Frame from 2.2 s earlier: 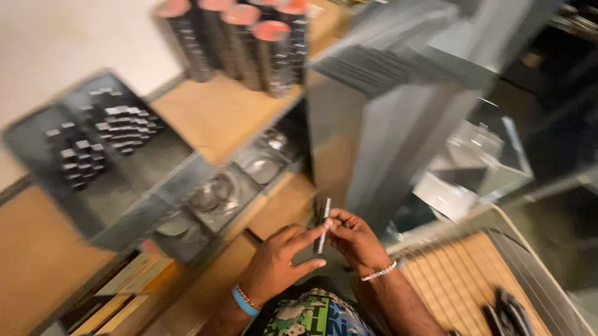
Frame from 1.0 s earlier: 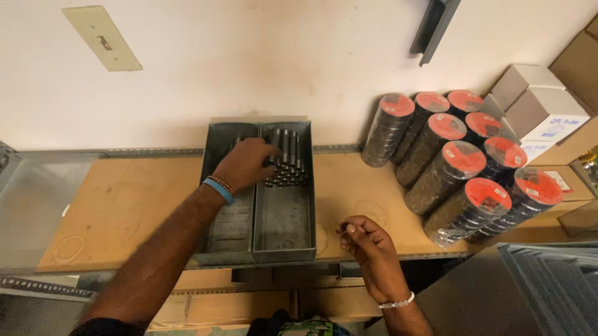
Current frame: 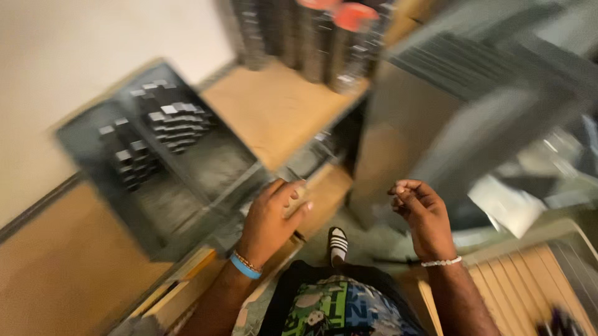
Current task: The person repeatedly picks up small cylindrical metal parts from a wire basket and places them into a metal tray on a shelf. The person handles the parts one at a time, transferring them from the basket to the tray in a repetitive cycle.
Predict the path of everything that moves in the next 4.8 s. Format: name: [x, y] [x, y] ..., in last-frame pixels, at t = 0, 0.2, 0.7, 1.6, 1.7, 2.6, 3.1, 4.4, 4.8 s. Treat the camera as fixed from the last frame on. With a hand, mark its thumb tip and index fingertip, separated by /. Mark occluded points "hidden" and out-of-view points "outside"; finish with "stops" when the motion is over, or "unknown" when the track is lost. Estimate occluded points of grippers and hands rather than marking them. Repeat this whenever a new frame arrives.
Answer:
black threaded metal pipe nipple: hidden hidden hidden [486, 335] [502, 335] [332, 233] [154, 159] hidden hidden
left hand: [309, 206]/[304, 183] [343, 216]/[340, 196] [448, 287]/[450, 266] [451, 304]/[449, 284] [450, 303]/[448, 283] [339, 267]/[338, 240] [183, 170]/[164, 151] [281, 191]/[275, 178] [366, 232]/[369, 213]
right hand: [398, 189]/[396, 185] [456, 236]/[460, 230] outside [488, 335]/[482, 323] [498, 335]/[493, 323] [348, 214]/[333, 202] [297, 175]/[286, 172] [325, 160]/[317, 158] [416, 233]/[416, 228]

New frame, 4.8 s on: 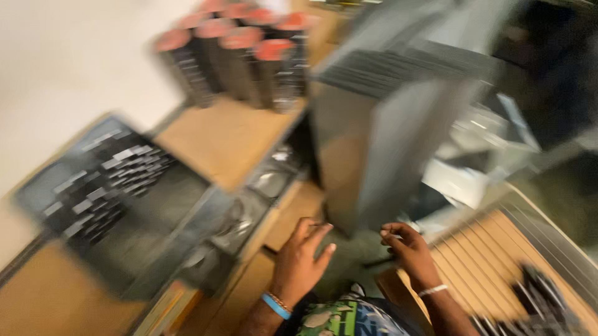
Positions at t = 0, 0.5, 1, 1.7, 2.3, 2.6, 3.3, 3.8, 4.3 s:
black threaded metal pipe nipple: hidden hidden [467, 318] [488, 298] [342, 251] [298, 227] [71, 211] [75, 213] hidden
left hand: [332, 245]/[331, 226] [441, 282]/[445, 261] [466, 313]/[464, 294] [452, 316]/[458, 288] [353, 277]/[347, 247] [304, 257]/[298, 230] [106, 225]/[83, 208] [96, 235]/[79, 226] [286, 230]/[283, 210]
right hand: [383, 235]/[383, 231] [499, 329]/[506, 318] [473, 318]/[470, 303] [498, 293]/[501, 283] [354, 232]/[339, 226] [308, 209]/[292, 199] [271, 150]/[261, 153] [278, 167]/[270, 167] [369, 206]/[368, 201]

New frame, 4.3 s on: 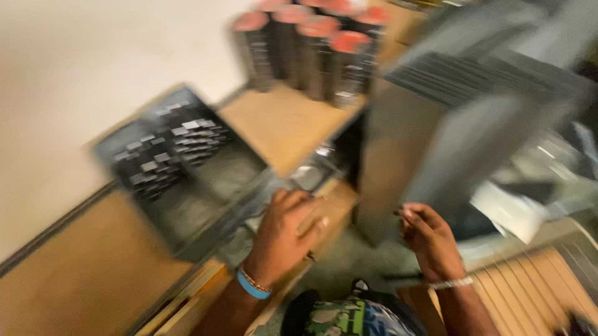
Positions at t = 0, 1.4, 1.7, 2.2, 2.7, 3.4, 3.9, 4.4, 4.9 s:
black threaded metal pipe nipple: hidden outside outside [424, 282] [262, 225] [147, 163] hidden hidden hidden
left hand: [323, 221]/[323, 200] outside/[488, 331] [481, 334]/[479, 318] [429, 324]/[442, 292] [282, 229]/[274, 205] [174, 192]/[152, 157] [196, 176]/[173, 147] [389, 246]/[389, 211] [479, 328]/[485, 295]
right hand: [406, 214]/[406, 209] outside outside [435, 267]/[429, 246] [339, 204]/[328, 199] [324, 149]/[317, 148] [338, 160]/[331, 158] [443, 231]/[444, 223] [509, 334]/[519, 327]

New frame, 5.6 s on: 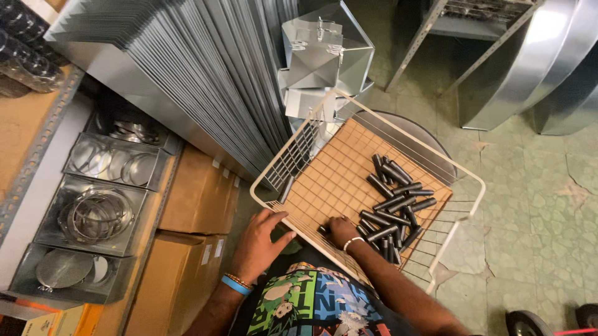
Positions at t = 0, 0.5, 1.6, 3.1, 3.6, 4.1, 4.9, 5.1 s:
black threaded metal pipe nipple: [326, 231] [319, 198] outside hidden hidden hidden hidden hidden
black threaded metal pipe nipple: [286, 189] [286, 189] [286, 189] [286, 189] [286, 189] [287, 185] [253, 185] [113, 211]
left hand: [293, 236]/[287, 215] [250, 227]/[246, 205] outside [112, 222]/[98, 202] [216, 222]/[209, 202] [251, 245]/[242, 228] [182, 247]/[162, 213] [155, 252]/[128, 201]
right hand: [325, 237]/[329, 227] [317, 199]/[322, 189] [5, 189]/[7, 196] [225, 162]/[234, 150] [350, 203]/[356, 190] [290, 186]/[299, 192] [287, 169]/[288, 167] [193, 200]/[195, 191]

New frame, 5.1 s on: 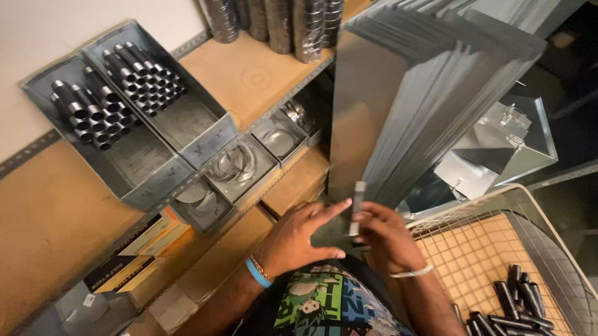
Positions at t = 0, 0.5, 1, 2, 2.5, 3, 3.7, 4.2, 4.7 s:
black threaded metal pipe nipple: [356, 209] [192, 132] [92, 107] hidden hidden hidden hidden hidden hidden
black threaded metal pipe nipple: hidden hidden hidden hidden hidden [438, 287] [423, 257] [290, 199] [169, 152]
left hand: [345, 254]/[349, 200] [272, 200]/[253, 159] [148, 149]/[117, 124] [213, 152]/[194, 131] [330, 214]/[325, 189] [379, 235]/[379, 212] [365, 242]/[366, 215] [298, 228]/[297, 183] [191, 159]/[154, 120]
right hand: [362, 217]/[360, 207] [259, 179]/[254, 175] [258, 128]/[254, 134] [324, 142]/[324, 144] [450, 214]/[463, 206] [437, 279]/[446, 276] [418, 255]/[426, 249] [299, 196]/[295, 188] [228, 144]/[225, 143]

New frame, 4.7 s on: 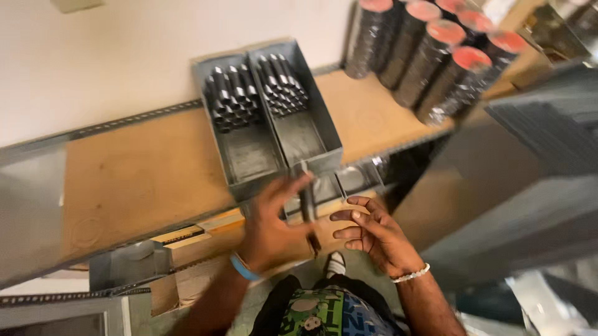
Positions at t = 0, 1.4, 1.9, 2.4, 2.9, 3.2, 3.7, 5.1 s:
black threaded metal pipe nipple: hidden hidden hidden outside outside outside [382, 284] [263, 135]
left hand: [324, 224]/[309, 174] [370, 214]/[368, 201] [428, 321]/[425, 310] outside outside outside [385, 329]/[397, 298] [254, 136]/[253, 132]
right hand: [355, 214]/[347, 206] [428, 241]/[427, 238] outside outside outside outside [395, 264]/[392, 245] [387, 164]/[379, 159]

